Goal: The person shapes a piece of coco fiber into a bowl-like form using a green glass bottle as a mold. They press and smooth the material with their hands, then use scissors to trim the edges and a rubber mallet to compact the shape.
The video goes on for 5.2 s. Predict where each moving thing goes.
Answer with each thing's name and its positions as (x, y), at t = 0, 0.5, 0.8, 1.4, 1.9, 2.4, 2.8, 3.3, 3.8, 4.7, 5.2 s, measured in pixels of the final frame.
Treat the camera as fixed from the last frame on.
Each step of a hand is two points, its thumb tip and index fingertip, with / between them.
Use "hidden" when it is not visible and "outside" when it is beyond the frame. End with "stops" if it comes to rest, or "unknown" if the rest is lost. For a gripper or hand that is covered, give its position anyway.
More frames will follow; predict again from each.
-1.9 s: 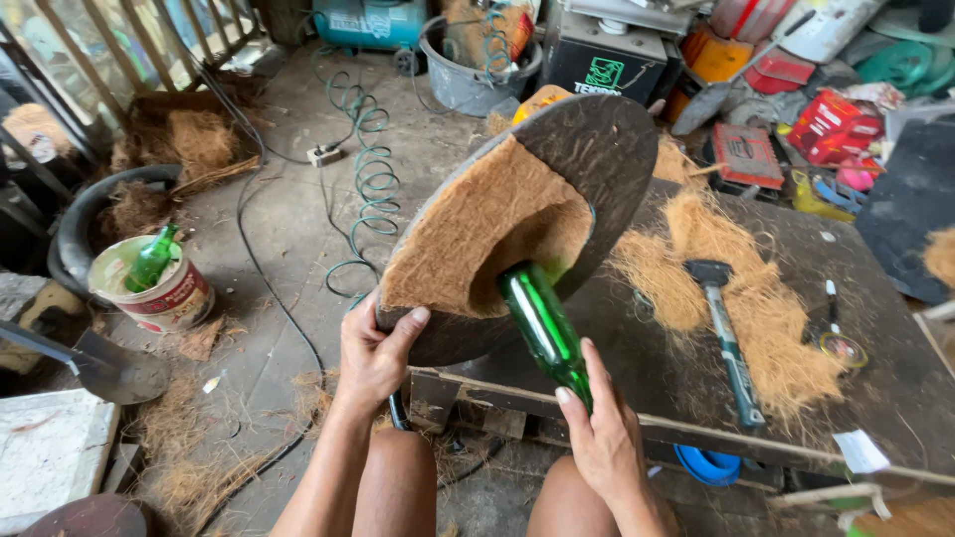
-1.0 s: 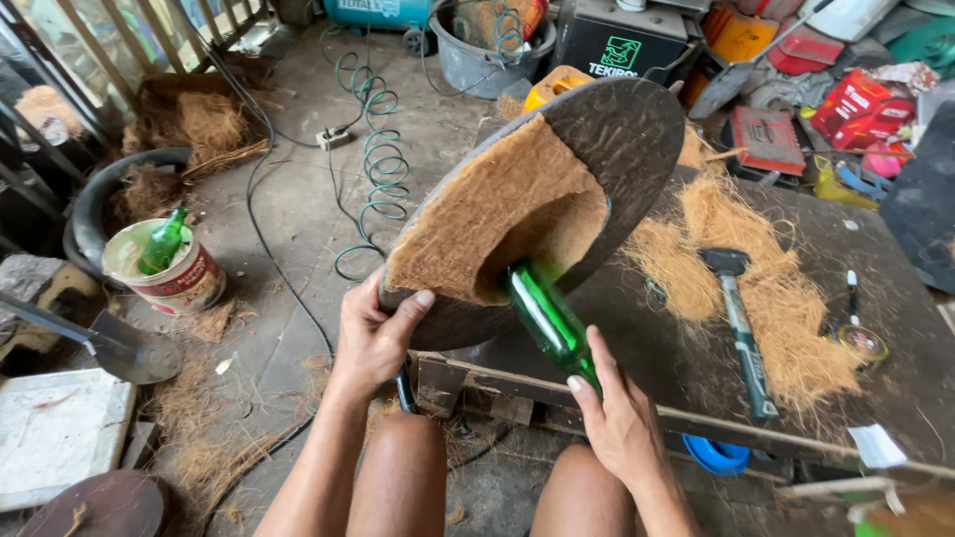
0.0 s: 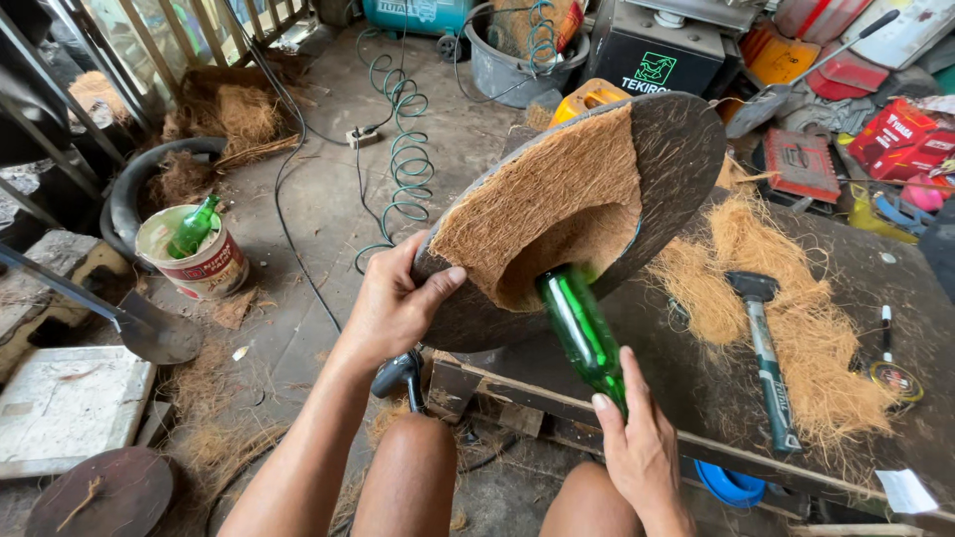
round dark mold with coco fiber cap: (569, 222) (577, 223) (575, 228) (591, 229) (549, 216) (575, 226) (595, 230) (601, 231) (606, 235) (629, 242) (559, 230)
green glass bottle: (582, 331) (597, 325) (622, 322) (602, 325) (576, 325) (631, 310) (585, 324) (606, 317) (611, 320) (622, 323) (617, 315)
left hand: (464, 270)/(462, 256) (477, 259)/(471, 250) (487, 245)/(463, 244) (515, 234)/(497, 223) (455, 310)/(446, 300) (485, 268)/(470, 270) (503, 267)/(488, 267) (510, 263)/(488, 268) (546, 247)/(519, 240) (598, 234)/(590, 220) (469, 232)/(442, 242)
right hand: (603, 401)/(626, 350) (612, 397)/(642, 348) (633, 397)/(668, 349) (615, 398)/(646, 352) (594, 390)/(616, 341) (651, 382)/(680, 335) (602, 391)/(629, 345) (618, 386)/(647, 340) (633, 387)/(659, 343) (632, 392)/(661, 351) (636, 385)/(662, 340)

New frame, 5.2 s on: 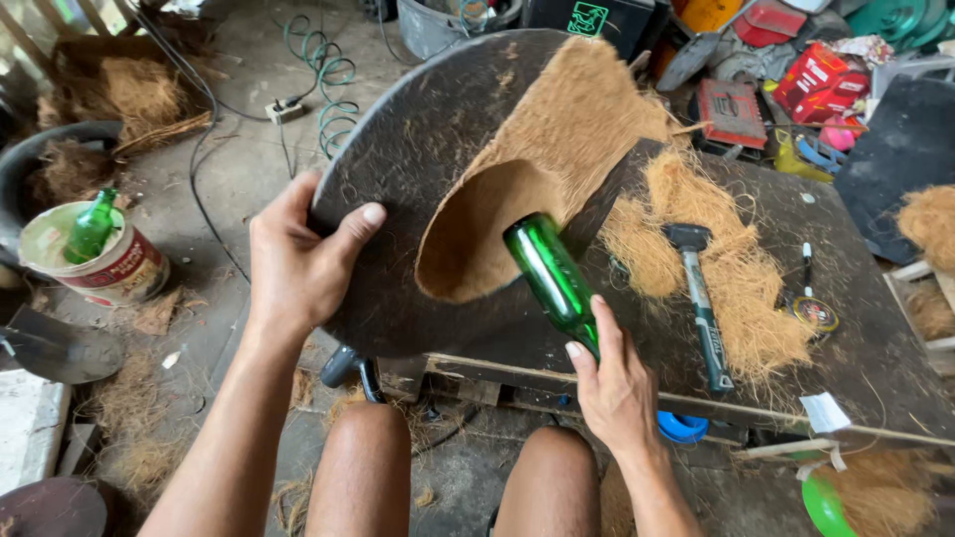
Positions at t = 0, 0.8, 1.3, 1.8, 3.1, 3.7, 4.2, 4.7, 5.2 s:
round dark mold with coco fiber cap: (477, 197) (470, 198) (429, 398) (448, 448) stops
green glass bottle: (554, 280) (543, 297) (626, 383) (553, 455) (529, 420) (512, 423) (498, 418) (514, 438) (530, 459)
left hand: (378, 207)/(348, 220) (421, 166)/(381, 161) (349, 301)/(351, 288) (410, 330)/(391, 321) (420, 333)/(397, 316) (419, 335)/(395, 319) stops
right hand: (576, 349)/(599, 301) (577, 361)/(584, 311) (703, 454)/(684, 360) (609, 495)/(568, 432) (562, 432)/(558, 389) (543, 428)/(539, 395) (526, 411)/(527, 383) (546, 434)/(543, 403) (559, 465)/(558, 423)

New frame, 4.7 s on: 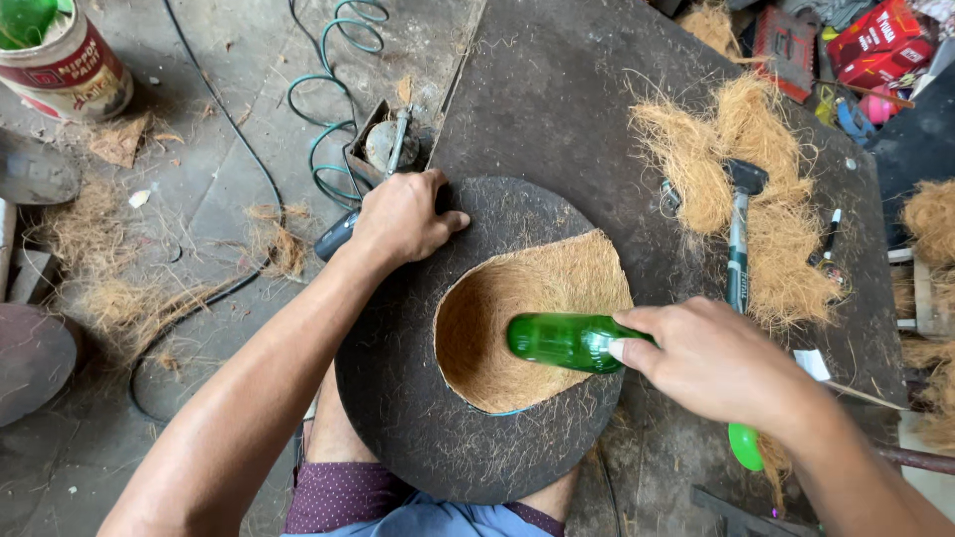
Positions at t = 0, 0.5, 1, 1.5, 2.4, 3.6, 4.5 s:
round dark mold with coco fiber cap: (480, 339) (485, 336) (485, 334) (489, 335) (499, 332) (509, 344) (505, 340)
green glass bottle: (577, 342) (580, 364) (544, 373) (521, 406) (536, 376) (590, 380) (558, 338)
left hand: (465, 220)/(438, 196) (465, 220)/(436, 198) (466, 218)/(436, 195) (461, 219)/(437, 199) (439, 228)/(410, 205) (448, 213)/(431, 195) (427, 217)/(409, 197)
right hand: (624, 344)/(610, 313) (618, 375)/(612, 335) (578, 434)/(582, 364) (550, 469)/(558, 404) (543, 447)/(581, 391) (633, 424)/(627, 369) (573, 388)/(596, 340)

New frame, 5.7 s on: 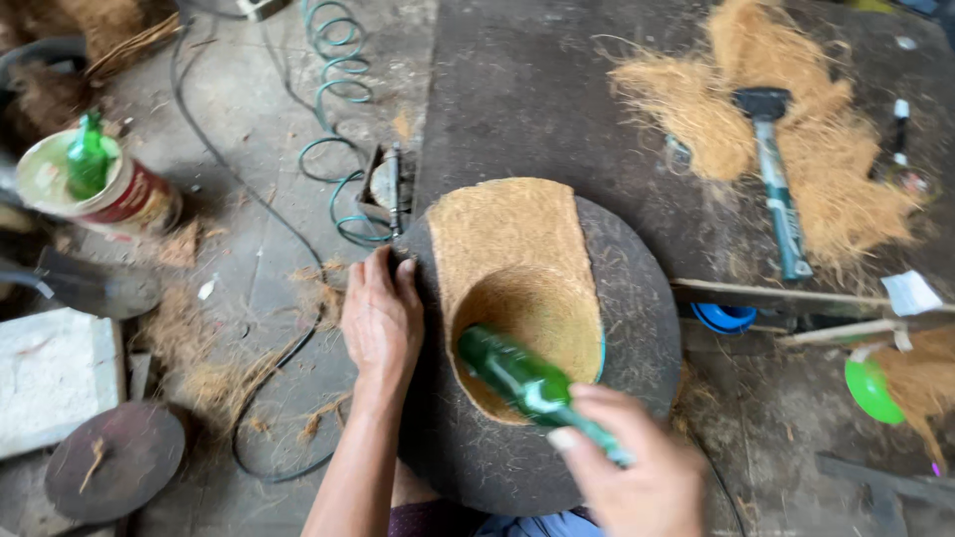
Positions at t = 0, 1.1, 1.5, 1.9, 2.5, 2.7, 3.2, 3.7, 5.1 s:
round dark mold with coco fiber cap: (534, 346) (522, 339) (520, 346) (516, 344) (514, 336) (515, 339) (518, 340) (518, 340) (513, 334)
green glass bottle: (528, 383) (476, 393) (497, 405) (504, 354) (554, 308) (546, 366) (528, 320) (501, 336) (503, 375)
left hand: (407, 263)/(388, 248) (386, 275)/(381, 283) (385, 278)/(380, 282) (389, 276)/(381, 280) (393, 274)/(382, 274) (396, 274)/(385, 274) (396, 275)/(385, 274) (398, 275)/(386, 274) (391, 277)/(380, 279)
right hand: (561, 429)/(579, 397) (483, 456)/(459, 468) (531, 461)/(526, 447) (529, 365)/(534, 354) (575, 303)/(592, 308) (550, 373)/(557, 384) (532, 322)/(545, 331) (488, 341)/(505, 351) (496, 391)/(512, 396)

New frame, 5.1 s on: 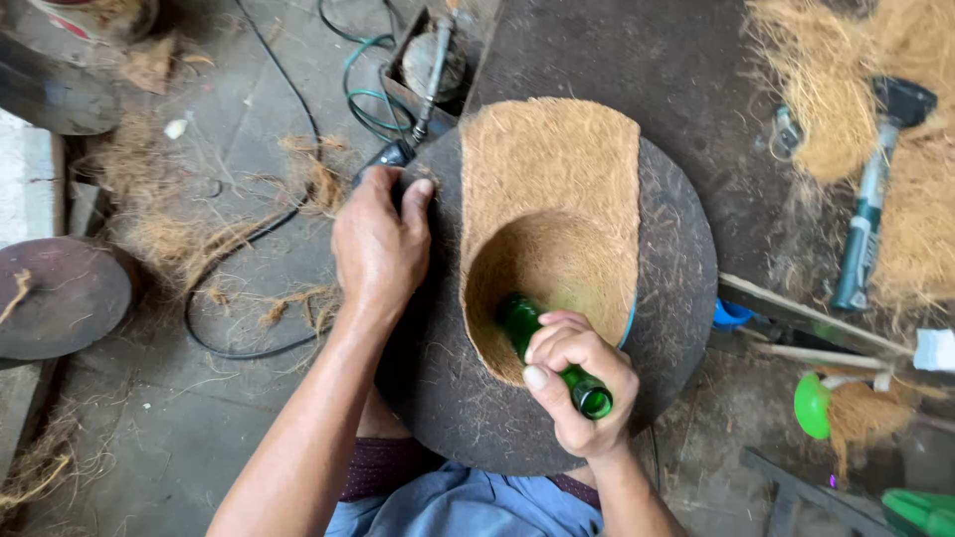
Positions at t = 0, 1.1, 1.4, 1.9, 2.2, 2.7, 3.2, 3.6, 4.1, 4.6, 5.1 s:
green glass bottle: (546, 351) (601, 345) (593, 246) (632, 285) (627, 318) (570, 264) (614, 275) (564, 258) (623, 284) (600, 374) (590, 287)
right hand: (534, 368)/(549, 377) (668, 344)/(668, 354) (626, 182)/(646, 191) (684, 276)/(671, 279) (689, 307)/(675, 329) (583, 242)/(585, 264) (649, 242)/(651, 258) (523, 223)/(539, 250) (645, 258)/(649, 288) (651, 396)/(638, 406) (667, 276)/(648, 287)

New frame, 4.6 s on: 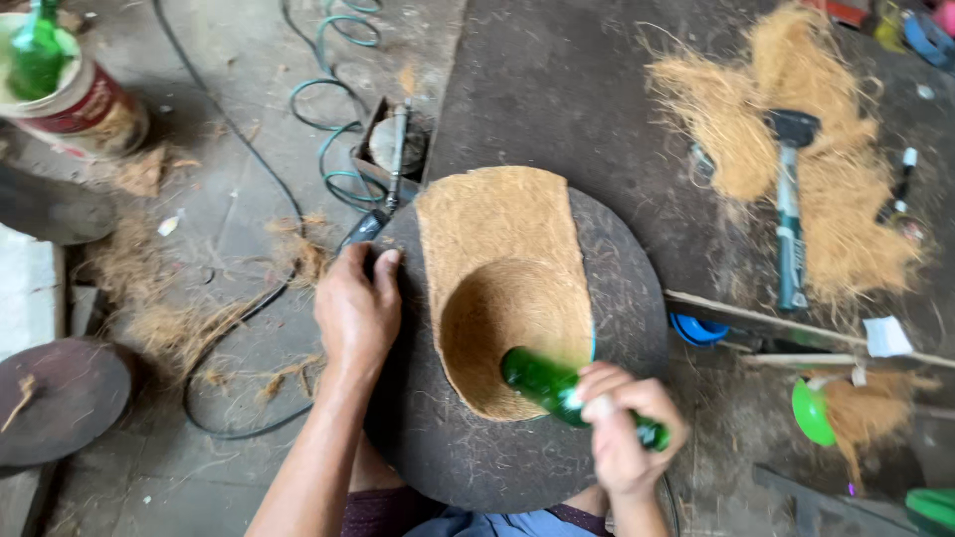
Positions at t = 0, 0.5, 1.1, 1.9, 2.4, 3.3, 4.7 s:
round dark mold with coco fiber cap: (515, 340) (516, 343) (521, 340) (551, 286) (537, 289) (543, 293) (528, 294)
green glass bottle: (567, 392) (542, 315) (785, 141) (713, 126) stops
scissors with teal handles: (703, 161) (703, 161) (703, 161) (703, 161) (703, 161) (727, 144) (672, 321)
loose clump of coco fiber: (719, 125) (719, 125) (719, 125) (719, 125) (742, 123) (771, 97) (754, 140)
left hand: (391, 253)/(376, 252) (400, 249)/(379, 244) (418, 238)/(407, 240) (431, 240)/(411, 232) (441, 232)/(423, 209) (436, 233)/(422, 189) (469, 211)/(451, 213)
right hand: (605, 402)/(597, 413) (588, 296)/(578, 307) (845, 89)/(906, 87) (642, 234)/(626, 239) (726, 170)/(738, 142) (723, 153)/(743, 135) (688, 345)/(671, 301)

